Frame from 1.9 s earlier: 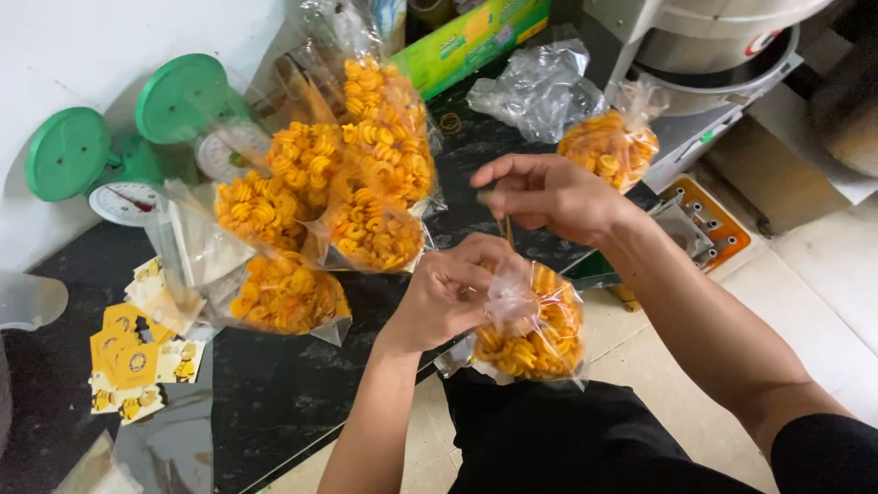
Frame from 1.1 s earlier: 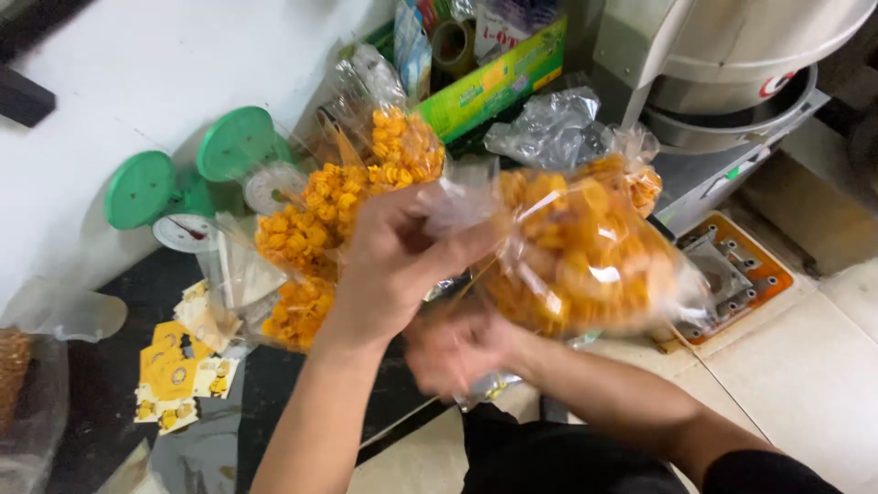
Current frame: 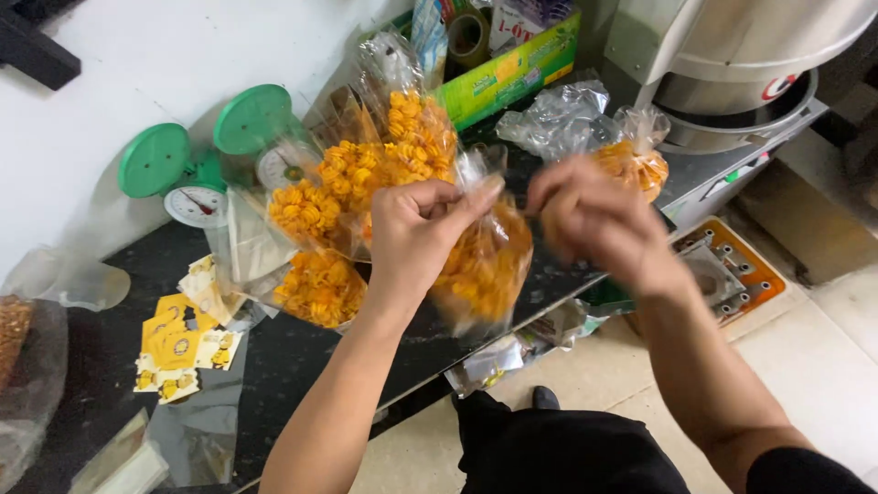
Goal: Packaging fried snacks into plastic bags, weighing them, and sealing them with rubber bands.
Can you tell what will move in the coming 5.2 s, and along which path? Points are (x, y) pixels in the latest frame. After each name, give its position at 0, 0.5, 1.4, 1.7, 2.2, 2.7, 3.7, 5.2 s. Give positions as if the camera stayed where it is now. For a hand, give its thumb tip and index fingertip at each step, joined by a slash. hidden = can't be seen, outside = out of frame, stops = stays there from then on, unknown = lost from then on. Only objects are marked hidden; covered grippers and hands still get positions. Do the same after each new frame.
clear bag of orange spiral snacks: (483, 261) (502, 258) (498, 256) (492, 242) (502, 244) (499, 245) (499, 268) (509, 248)
left hand: (491, 192)/(480, 216) (517, 187)/(513, 201) (494, 219)/(488, 200) (478, 189)/(460, 199) (486, 186)/(486, 181) (481, 190)/(469, 189) (487, 219)/(477, 215) (497, 215)/(485, 212)
right hand: (567, 212)/(560, 238) (504, 230)/(497, 221) (509, 238)/(536, 241) (513, 254)/(533, 259) (526, 214)/(509, 183) (533, 200)/(518, 177) (484, 238)/(473, 184) (494, 234)/(492, 191)

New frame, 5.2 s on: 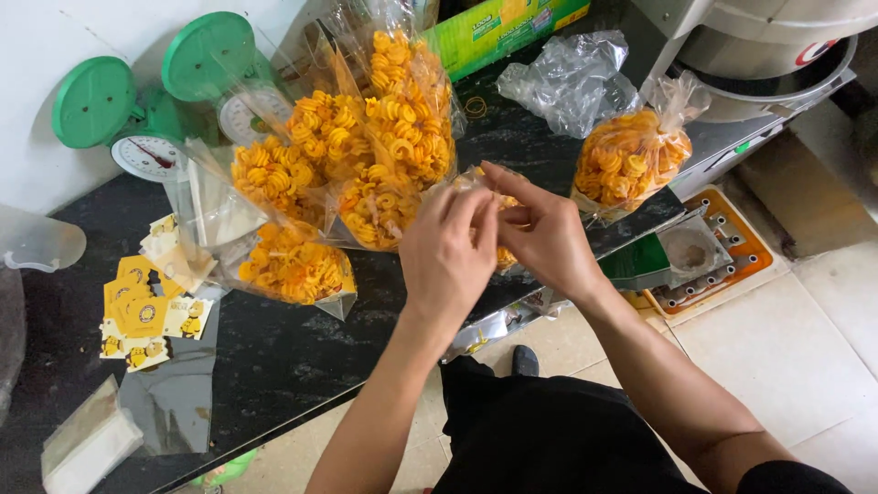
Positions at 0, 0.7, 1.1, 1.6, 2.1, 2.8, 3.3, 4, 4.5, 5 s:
clear bag of orange spiral snacks: (503, 233) (497, 196) (521, 115) (537, 98) stops
clear bag of orange spiral snacks: (377, 207) (377, 207) (377, 207) (377, 207) (370, 209) (455, 229) (463, 247) (467, 257) (460, 267) (457, 263)
left hand: (493, 199)/(479, 195) (439, 197)/(455, 195) (414, 216)/(442, 220) (361, 239)/(366, 226) (380, 257)/(344, 199) (419, 199)/(389, 171) (482, 250)/(444, 134) (470, 238)/(455, 194) (480, 216)/(483, 214) (450, 227)/(447, 203)
right hand: (488, 218)/(488, 165) (496, 149)/(494, 134) (513, 60)/(514, 37) (439, 87)/(439, 70) (392, 209)/(389, 171) (508, 192)/(492, 175) (507, 195)/(493, 183) (504, 215)/(491, 213) (479, 253)/(468, 223) (458, 250)/(455, 232)

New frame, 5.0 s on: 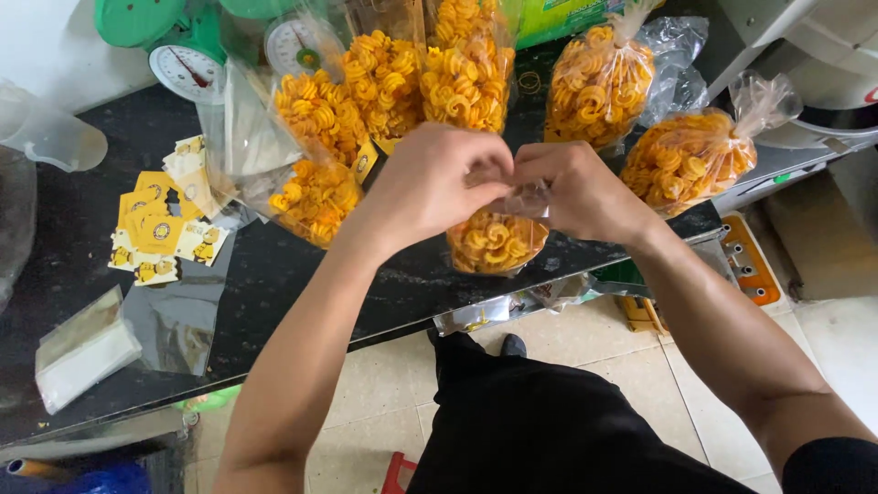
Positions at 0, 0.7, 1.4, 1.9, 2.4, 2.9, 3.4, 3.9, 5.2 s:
clear bag of orange spiral snacks: (495, 233) (490, 232) (428, 223) (426, 239) (431, 233) (443, 236) (485, 264) (436, 230) (585, 173)
thin yellow rubber band: hidden hidden hidden hidden hidden (534, 181) (480, 168) (514, 156) (381, 228)
left hand: (503, 193)/(505, 168) (492, 233)/(474, 198) (417, 226)/(419, 209) (418, 244)/(416, 237) (423, 235)/(426, 223) (431, 230)/(434, 214) (461, 227)/(469, 208) (424, 210)/(425, 193) (451, 167)/(443, 161)
right hand: (501, 220)/(501, 201) (489, 203)/(495, 186) (528, 80)/(533, 68) (553, 76)/(561, 80) (517, 101)/(508, 99) (531, 184)/(542, 180) (478, 198)/(470, 174) (561, 124)/(562, 163) (412, 245)/(415, 277)

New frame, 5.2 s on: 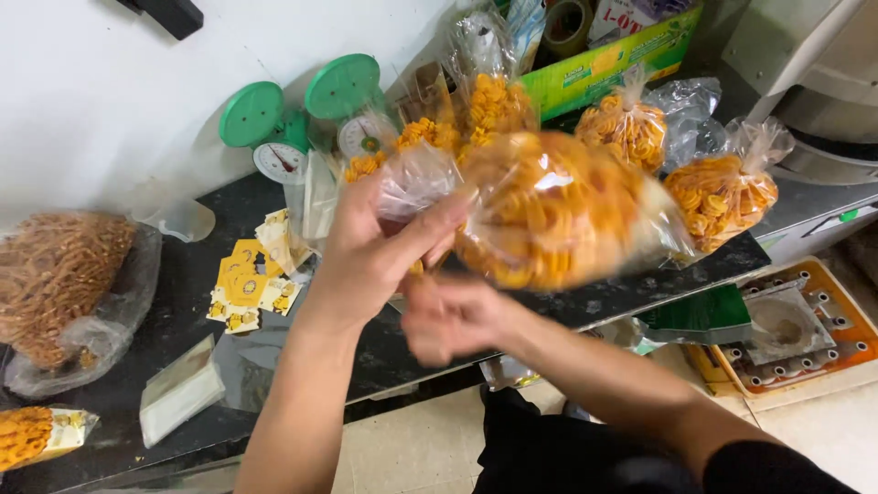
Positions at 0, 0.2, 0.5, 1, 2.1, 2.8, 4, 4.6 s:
clear bag of orange spiral snacks: (562, 213) (517, 313) (446, 232) (435, 339) (467, 276) (477, 268) (599, 239) (625, 214)
clear bag of orange spiral snacks: (496, 167) (496, 167) (496, 167) (496, 167) (496, 167) (496, 167) (496, 167) (488, 212)
thin yellow rubber band: (418, 269) (466, 230) (463, 235) (458, 245) hidden hidden hidden hidden
left hand: (457, 213)/(454, 210) (437, 235)/(441, 218) (442, 210)/(442, 189) (430, 249)/(421, 269) (440, 220)/(429, 239) (458, 229)/(443, 225) (471, 154)/(420, 121) (464, 205)/(458, 200)
right hand: (442, 281)/(446, 309) (471, 189)/(480, 204) (511, 306)/(497, 320) (504, 221)/(492, 244) (463, 295)/(481, 293) (467, 256)/(461, 213) (599, 184)/(593, 161) (514, 211)/(544, 135)

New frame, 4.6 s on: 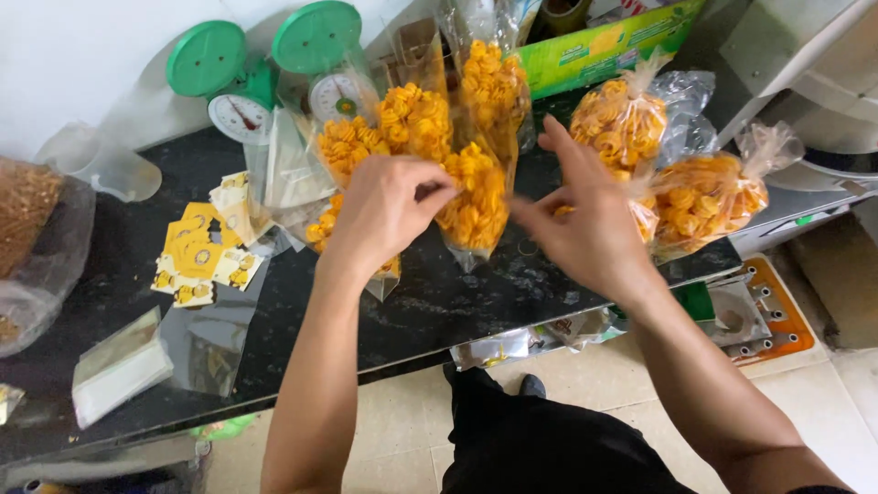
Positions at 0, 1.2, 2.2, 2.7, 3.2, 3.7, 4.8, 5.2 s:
clear bag of orange spiral snacks: (473, 196) (455, 242) (458, 262) (452, 249) (466, 244) (459, 232) (434, 229) (434, 229)
handful of orange spiral snacks: hidden hidden hidden hidden hidden hidden (449, 128) (166, 210)
left hand: (455, 192)/(448, 185) (450, 225)/(447, 212) (439, 225)/(441, 213) (469, 298)/(366, 208) (501, 277)/(400, 243) (490, 257)/(389, 215) (297, 340)/(250, 272) outside
right hand: (513, 204)/(552, 121) (480, 217)/(482, 203) (456, 239)/(455, 221) (467, 200)/(465, 167) (444, 191)/(429, 191) (472, 237)/(421, 209) (448, 140)/(416, 106) unknown

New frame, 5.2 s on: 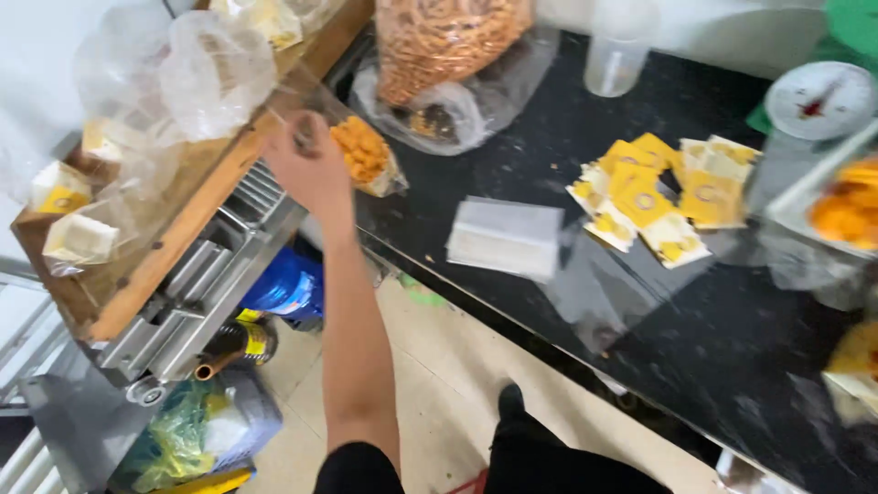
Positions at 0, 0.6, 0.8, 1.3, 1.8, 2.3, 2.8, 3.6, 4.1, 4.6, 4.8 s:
partly filled clear bag of orange snacks: (362, 154) (381, 125) (478, 138) (697, 263) (768, 300) (805, 285) (807, 288) (808, 287) (798, 299) (789, 293) (796, 291)
handful of orange spiral snacks: outside (443, 19) (485, 5) hidden hidden hidden hidden hidden hidden hidden hidden
left hand: (331, 122)/(316, 120) (367, 79)/(384, 39) (447, 91)/(474, 19) (731, 234)/(806, 156) (837, 290)/outside outside outside outside outside outside outside

